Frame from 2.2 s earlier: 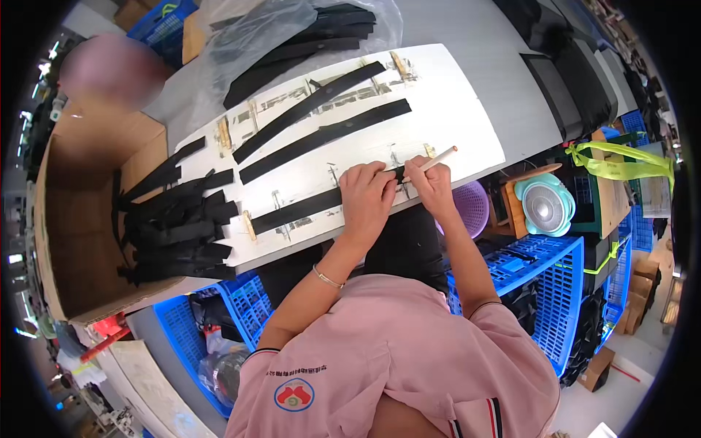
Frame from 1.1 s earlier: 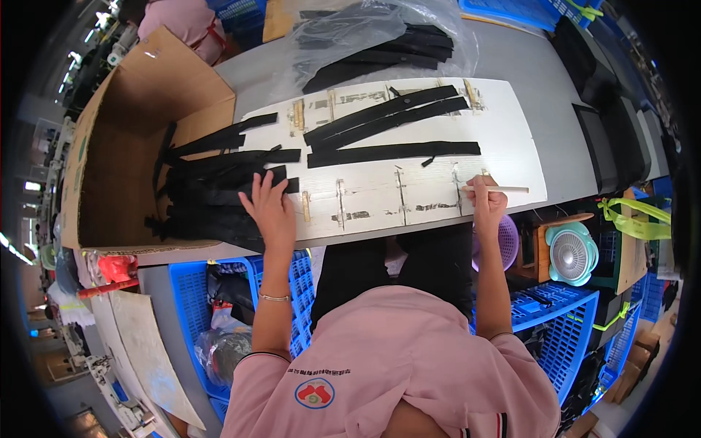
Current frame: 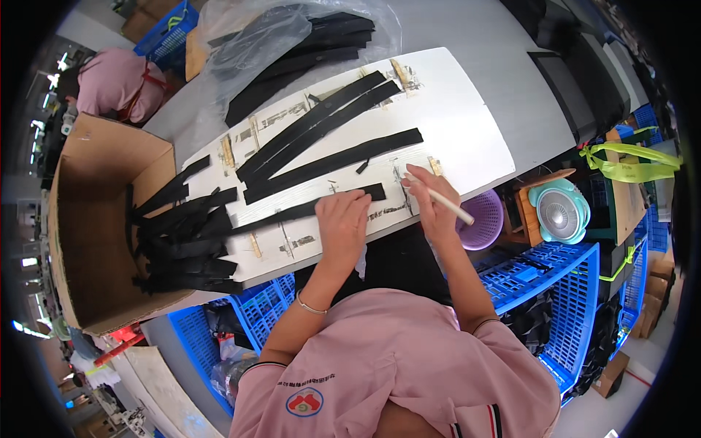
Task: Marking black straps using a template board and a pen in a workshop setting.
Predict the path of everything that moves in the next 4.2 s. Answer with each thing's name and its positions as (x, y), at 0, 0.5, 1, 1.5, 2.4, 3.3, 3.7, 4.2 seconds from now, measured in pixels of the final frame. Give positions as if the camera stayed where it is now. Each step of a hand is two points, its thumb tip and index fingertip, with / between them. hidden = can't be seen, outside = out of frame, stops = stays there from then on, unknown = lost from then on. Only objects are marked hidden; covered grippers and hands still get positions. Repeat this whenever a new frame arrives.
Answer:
white marking pen: (440, 199) (437, 217) (453, 211) (363, 209) (319, 205) (382, 180) (375, 183) (368, 186)
black zipper strap: (307, 209) (338, 205) (339, 205) (332, 211) hidden (332, 211) (335, 210) (338, 207)
left hand: (366, 208)/(367, 198) (348, 231)/(336, 207) (301, 250)/(278, 229) (308, 248)/(282, 229) unknown
right hand: (412, 184)/(409, 171) (427, 198)/(423, 178) (446, 188)/(443, 176) (332, 205)/(325, 206) (294, 216)/(298, 217) (353, 183)/(353, 191) (348, 184)/(350, 190) (344, 195)/(351, 202)

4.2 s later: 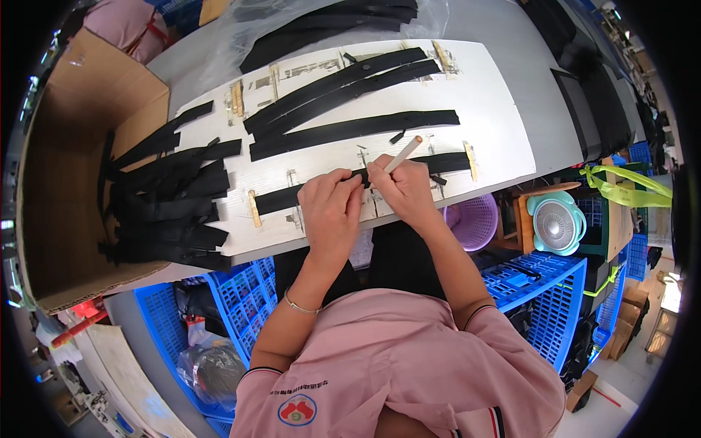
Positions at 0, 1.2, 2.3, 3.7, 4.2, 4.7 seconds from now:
white marking pen: (396, 161) (467, 153) (488, 165) (430, 212) (458, 204) (459, 203)
black zipper strap: (363, 178) (365, 179) (360, 169) (357, 124) stops
black zipper strap: hidden hidden hidden (330, 195) (363, 181) (366, 190)
left hand: (359, 190)/(357, 181) (422, 173)/(421, 163) (407, 179)/(400, 153) (404, 181)/(405, 155) (338, 193)/(326, 169) (430, 171)/(430, 146)
right hand: (370, 166)/(374, 177) (441, 147)/(434, 157) (463, 155)/(451, 168) (418, 195)/(424, 173) (448, 183)/(459, 160) (452, 180)/(458, 161)

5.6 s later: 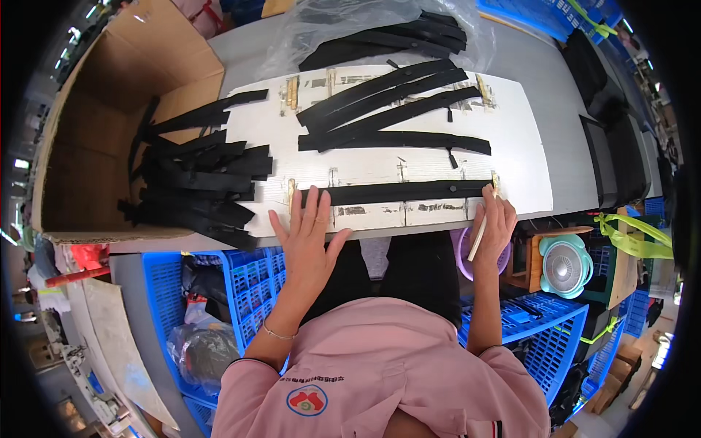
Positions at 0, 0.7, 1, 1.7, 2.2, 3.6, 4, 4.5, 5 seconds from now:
white marking pen: (482, 229) (405, 202) (387, 182) (372, 189) (377, 192) (428, 190) (497, 184) (490, 185) (491, 185)
right hand: (478, 207)/(484, 190) (367, 191)/(359, 180) (350, 180)/(345, 186) (339, 188)/(341, 193) (344, 199)/(345, 206) (404, 189)/(407, 202) (476, 174)/(466, 184) (466, 175)/(460, 178) (465, 181)/(462, 186)

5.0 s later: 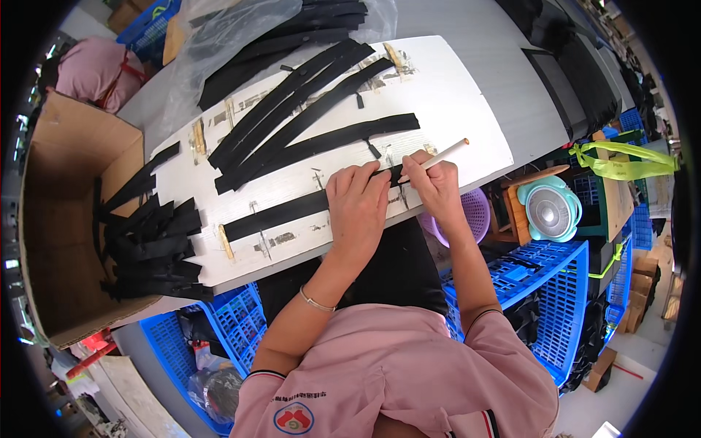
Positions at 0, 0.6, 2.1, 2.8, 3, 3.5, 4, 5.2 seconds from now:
white marking pen: (436, 159) (459, 161) (446, 161) (421, 214) (402, 224) (439, 200) (430, 207) (297, 204)
black zipper strap: (326, 200) (328, 177) (330, 154) (325, 144) stops
black zipper strap: hidden hidden (164, 246) (293, 220) (293, 220) (326, 203) (321, 206) (320, 207)
left hand: (386, 188)/(385, 175) (382, 182)/(372, 161) (187, 239)/(181, 230) (349, 191)/(347, 183) (344, 192)/(342, 181) (301, 242)/(292, 221) (282, 253)/(260, 231) (286, 252)/(262, 231)
right hand: (405, 164)/(404, 169) (437, 152)/(427, 164) (422, 150)/(412, 139) (406, 187)/(402, 172) (389, 209)/(390, 187) (432, 182)/(436, 166) (417, 176)/(418, 156) (269, 217)/(273, 222)

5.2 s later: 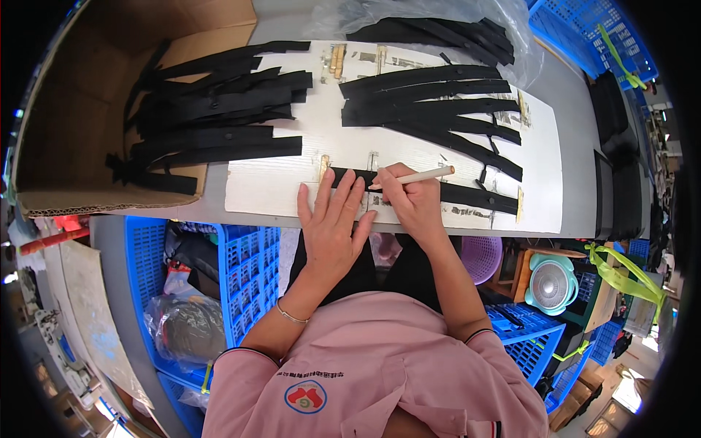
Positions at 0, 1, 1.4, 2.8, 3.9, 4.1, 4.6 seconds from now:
white marking pen: (414, 177) (481, 189) (476, 191) (513, 205) (494, 206) (494, 184) (495, 180)
black zipper strap: (429, 191) (437, 190) hidden (456, 194) (429, 176) (428, 145) (445, 145)
left hand: (368, 214)/(360, 183) (416, 230)/(420, 193) unknown
right hand: (382, 174)/(376, 181) (459, 175)/(446, 183) (456, 180)/(446, 189) (499, 191)/(491, 193) (472, 194)/(488, 187) (473, 172)/(489, 165) (477, 167)/(492, 160)

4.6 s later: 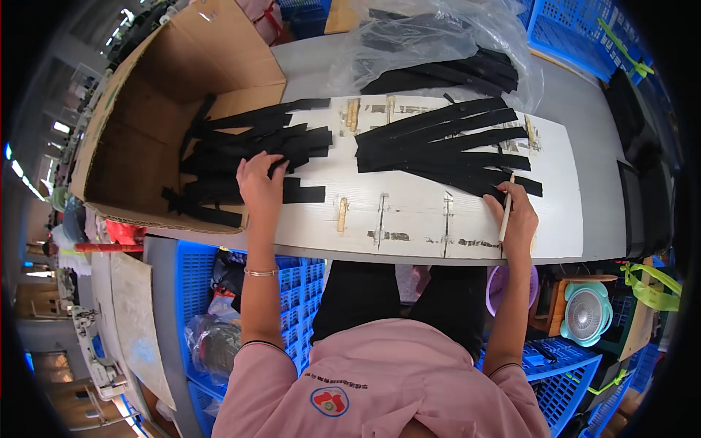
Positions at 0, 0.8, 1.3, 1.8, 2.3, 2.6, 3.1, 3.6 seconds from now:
white marking pen: (507, 209) (493, 259) (491, 268) (516, 267) (520, 268) (542, 278) (514, 293) (501, 287)
black zipper strap: hidden (379, 203) (414, 213) (441, 210) (440, 217) (455, 249) (486, 261) (477, 262)
black zipper strap: hidden (383, 187) (421, 191) (400, 174) stops
left hand: (282, 164)/(279, 158) (446, 229)/(453, 220) (482, 233)/(488, 218) (420, 209)/(420, 201) (492, 233)/(496, 217) (495, 255)/(498, 233) (490, 269)/(487, 269) (478, 270)/(473, 276)
right hand: (488, 198)/(502, 190) (485, 236)/(488, 230) (481, 251)/(491, 238) (504, 253)/(515, 240) (509, 254)/(520, 243) (531, 256)/(541, 243) (500, 249)/(490, 256) (493, 247)/(487, 252)

